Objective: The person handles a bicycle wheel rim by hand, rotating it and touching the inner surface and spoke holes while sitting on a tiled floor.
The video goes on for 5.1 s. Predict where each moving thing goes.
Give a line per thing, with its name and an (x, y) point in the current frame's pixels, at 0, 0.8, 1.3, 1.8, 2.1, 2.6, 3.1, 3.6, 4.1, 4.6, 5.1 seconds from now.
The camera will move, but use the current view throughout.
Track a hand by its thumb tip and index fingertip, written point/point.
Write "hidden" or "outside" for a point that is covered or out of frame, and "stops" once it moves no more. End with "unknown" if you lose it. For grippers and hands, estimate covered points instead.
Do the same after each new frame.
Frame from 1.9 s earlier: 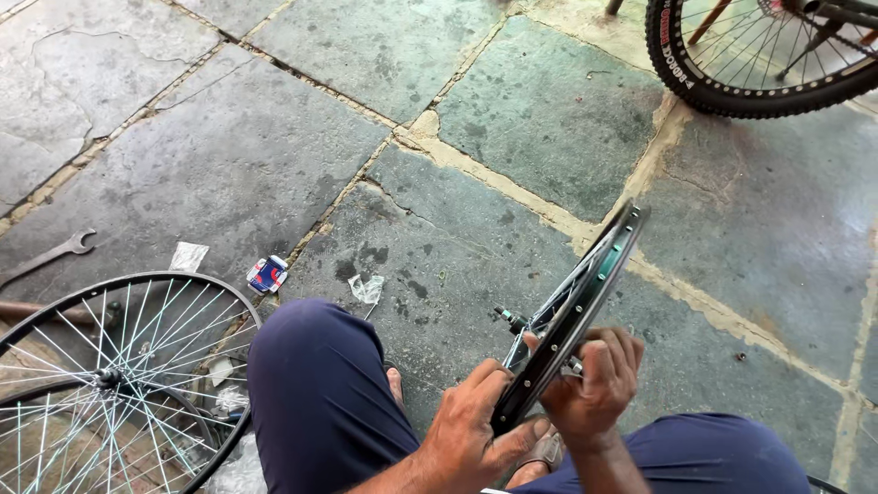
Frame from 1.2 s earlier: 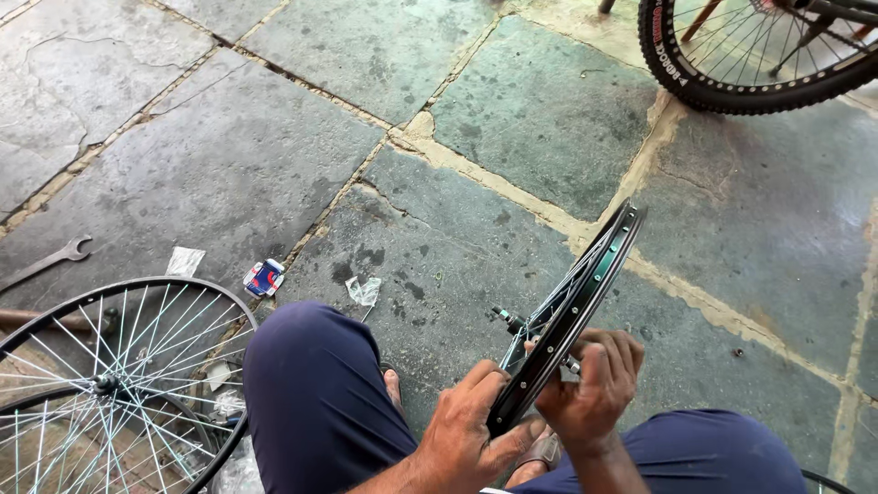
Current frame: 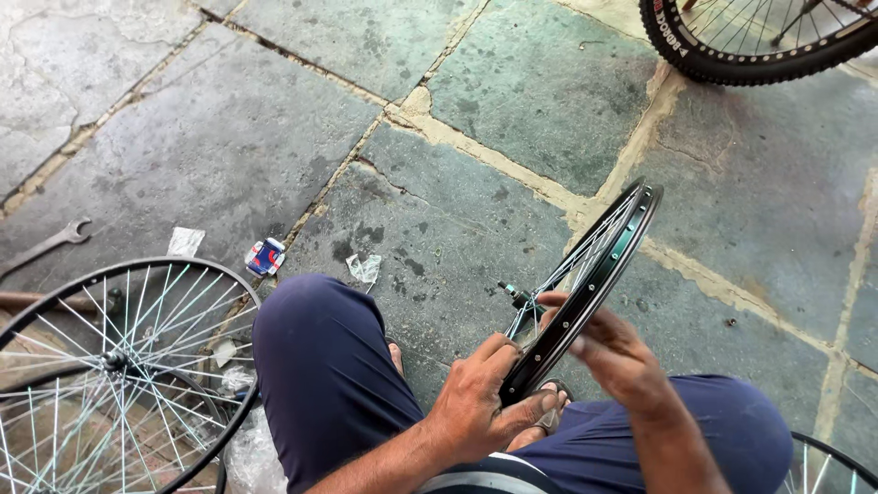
black spoked bicycle wheel: (573, 294) (573, 294) (574, 296) (556, 314) (577, 301) (574, 302) (574, 300) (573, 300) (574, 297) (577, 296) (587, 299)
left hand: (555, 405)/(522, 379) (556, 404)/(517, 384) (551, 402)/(514, 388) (599, 328)/(584, 234) (552, 390)/(545, 307) (552, 400)/(525, 356) (550, 399)/(520, 376) (550, 397)/(518, 381) (554, 393)/(515, 379) (554, 393)/(519, 376) (565, 397)/(527, 375)
right hand: (570, 343)/(546, 307) (577, 328)/(549, 310) (531, 326)/(562, 324) (587, 318)/(573, 298) (571, 339)/(572, 317) (553, 300)/(571, 318) (577, 346)/(550, 311) (534, 295)/(550, 276) (552, 298)/(572, 318) (591, 337)/(557, 308) (547, 326)/(544, 295)

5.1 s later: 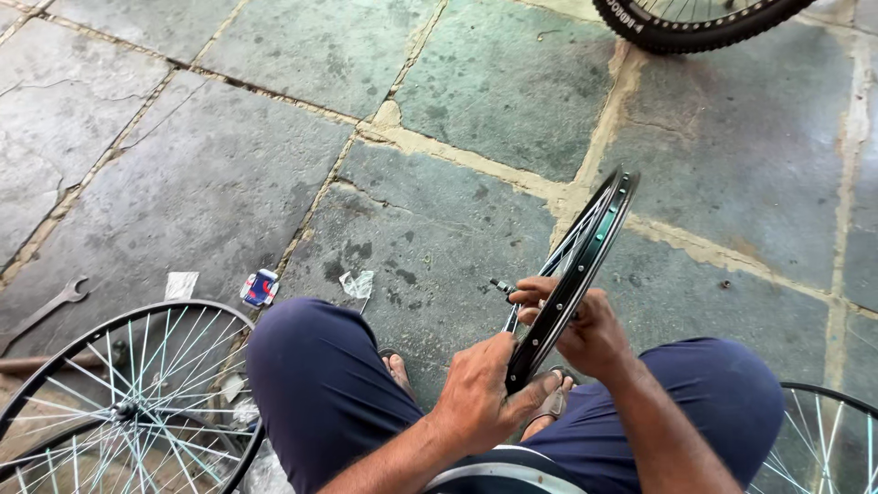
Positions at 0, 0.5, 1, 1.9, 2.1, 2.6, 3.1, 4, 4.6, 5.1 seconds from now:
black spoked bicycle wheel: (564, 284) (556, 283) (560, 282) (557, 278) (553, 275) (550, 288) (549, 288) (547, 284) stops
left hand: (554, 380)/(516, 365) (550, 383)/(508, 371) (547, 382)/(508, 369) (548, 374)/(508, 363) (547, 373)/(507, 364) (539, 382)/(506, 368) (542, 385)/(508, 369) (539, 382)/(504, 372) (537, 382)/(509, 365) (532, 379)/(504, 363)
right hand: (531, 315)/(524, 286) (568, 335)/(535, 305) (528, 302)/(558, 302) (556, 301)/(551, 286) (569, 286)/(538, 271) (523, 296)/(554, 316) (569, 326)/(534, 299) (505, 305)/(500, 282) (553, 329)/(531, 312) (532, 313)/(529, 285)

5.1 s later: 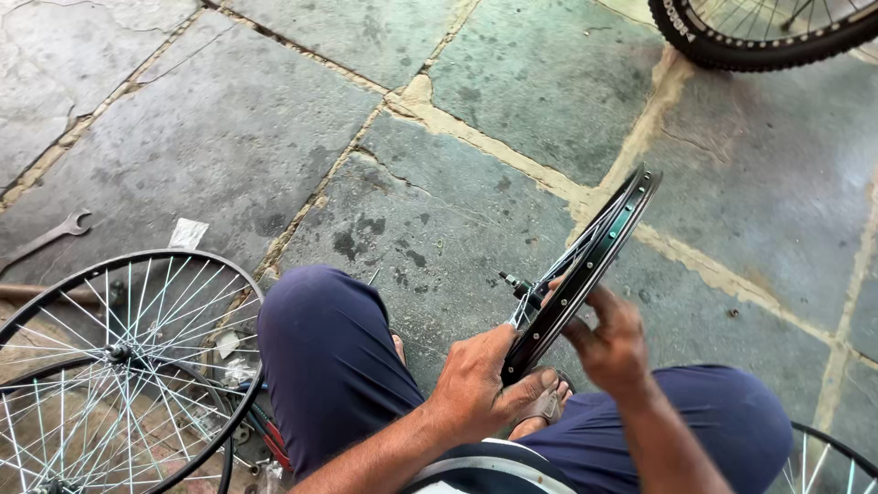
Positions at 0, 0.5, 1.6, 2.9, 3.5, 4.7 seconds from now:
black spoked bicycle wheel: (573, 279) (574, 282) (577, 283) (580, 284) (576, 292) (581, 307)
left hand: (551, 378)/(521, 358) (553, 379)/(521, 359) (555, 379)/(517, 368) (560, 381)/(530, 342) (551, 375)/(550, 292) (556, 401)/(528, 378)
right hand: (553, 311)/(554, 283) (537, 289)/(578, 318) (553, 324)/(557, 297) (572, 323)/(569, 304) (576, 326)/(574, 306) (588, 347)/(558, 315)

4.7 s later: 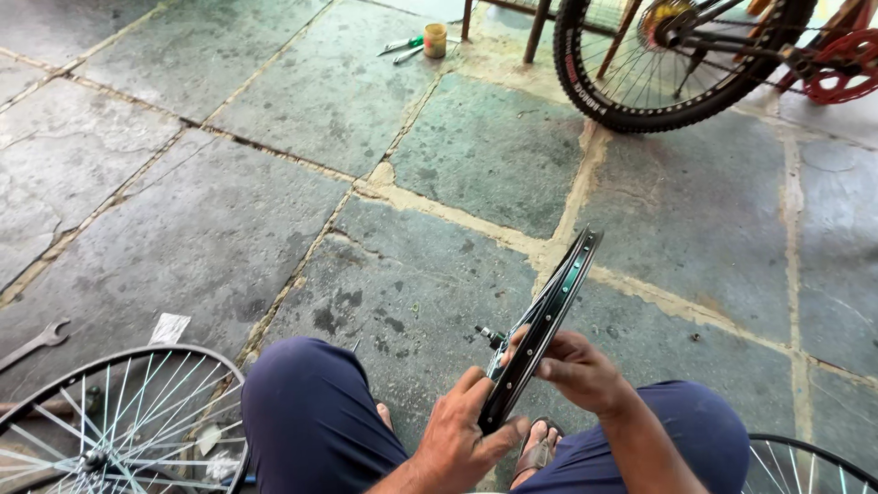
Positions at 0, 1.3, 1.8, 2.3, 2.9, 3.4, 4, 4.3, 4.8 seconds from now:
black spoked bicycle wheel: (535, 332) (528, 318) (531, 315) (530, 315) (530, 317) (531, 321) (530, 319) stops
right hand: (545, 368)/(516, 343) (519, 352)/(530, 344) (515, 360)/(508, 331) (540, 345)/(526, 323) (519, 352)/(524, 338) (525, 341)/(534, 341) (522, 366)/(512, 337) (505, 343)/(540, 351) (526, 370)/(516, 331)

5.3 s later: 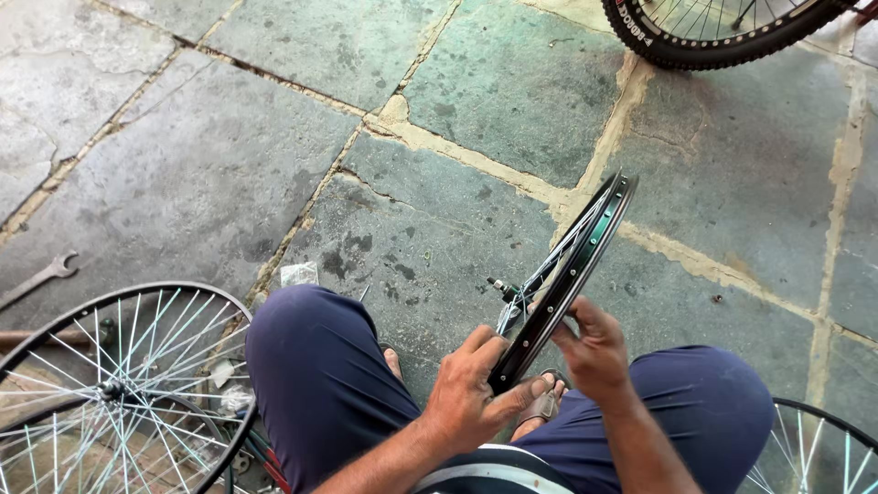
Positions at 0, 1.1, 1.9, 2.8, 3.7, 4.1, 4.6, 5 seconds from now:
black spoked bicycle wheel: (556, 285) (536, 300) (552, 296) (554, 291) (552, 284) stops
left hand: (546, 387)/(510, 373) (556, 325)/(531, 279) (544, 376)/(509, 343) (544, 381)/(503, 363) (541, 379)/(502, 358) (539, 377)/(503, 356) stops
right hand: (545, 323)/(541, 307) (560, 307)/(558, 294) (534, 291)/(557, 301) (521, 319)/(511, 294) (544, 334)/(545, 303) (540, 327)/(525, 295) (524, 281)/(538, 263) (547, 325)/(527, 299)

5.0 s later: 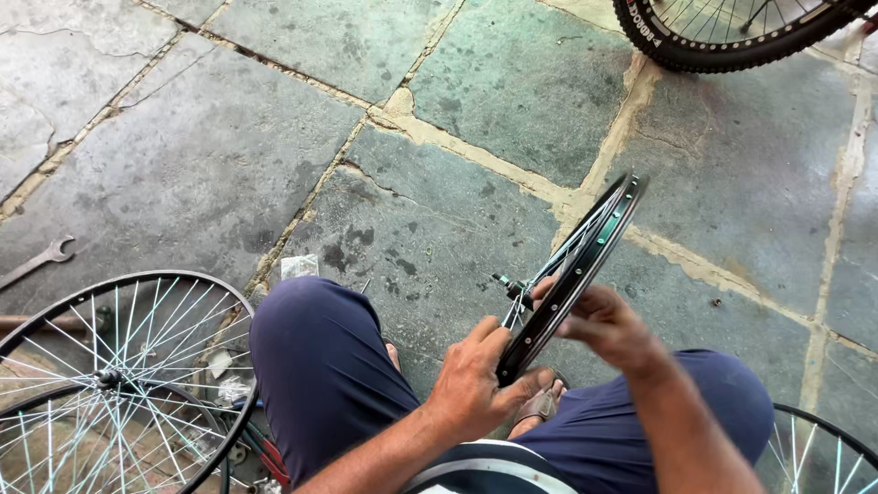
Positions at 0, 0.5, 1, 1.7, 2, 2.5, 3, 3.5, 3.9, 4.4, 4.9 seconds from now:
right hand: (556, 327)/(535, 301) (549, 313)/(548, 297) (525, 291)/(566, 308) (538, 283)/(573, 305) (566, 314)/(560, 287) (541, 314)/(556, 306) (535, 312)/(543, 285) (564, 313)/(551, 288) (525, 295)/(566, 303) (558, 333)/(546, 291) (545, 318)/(551, 302)

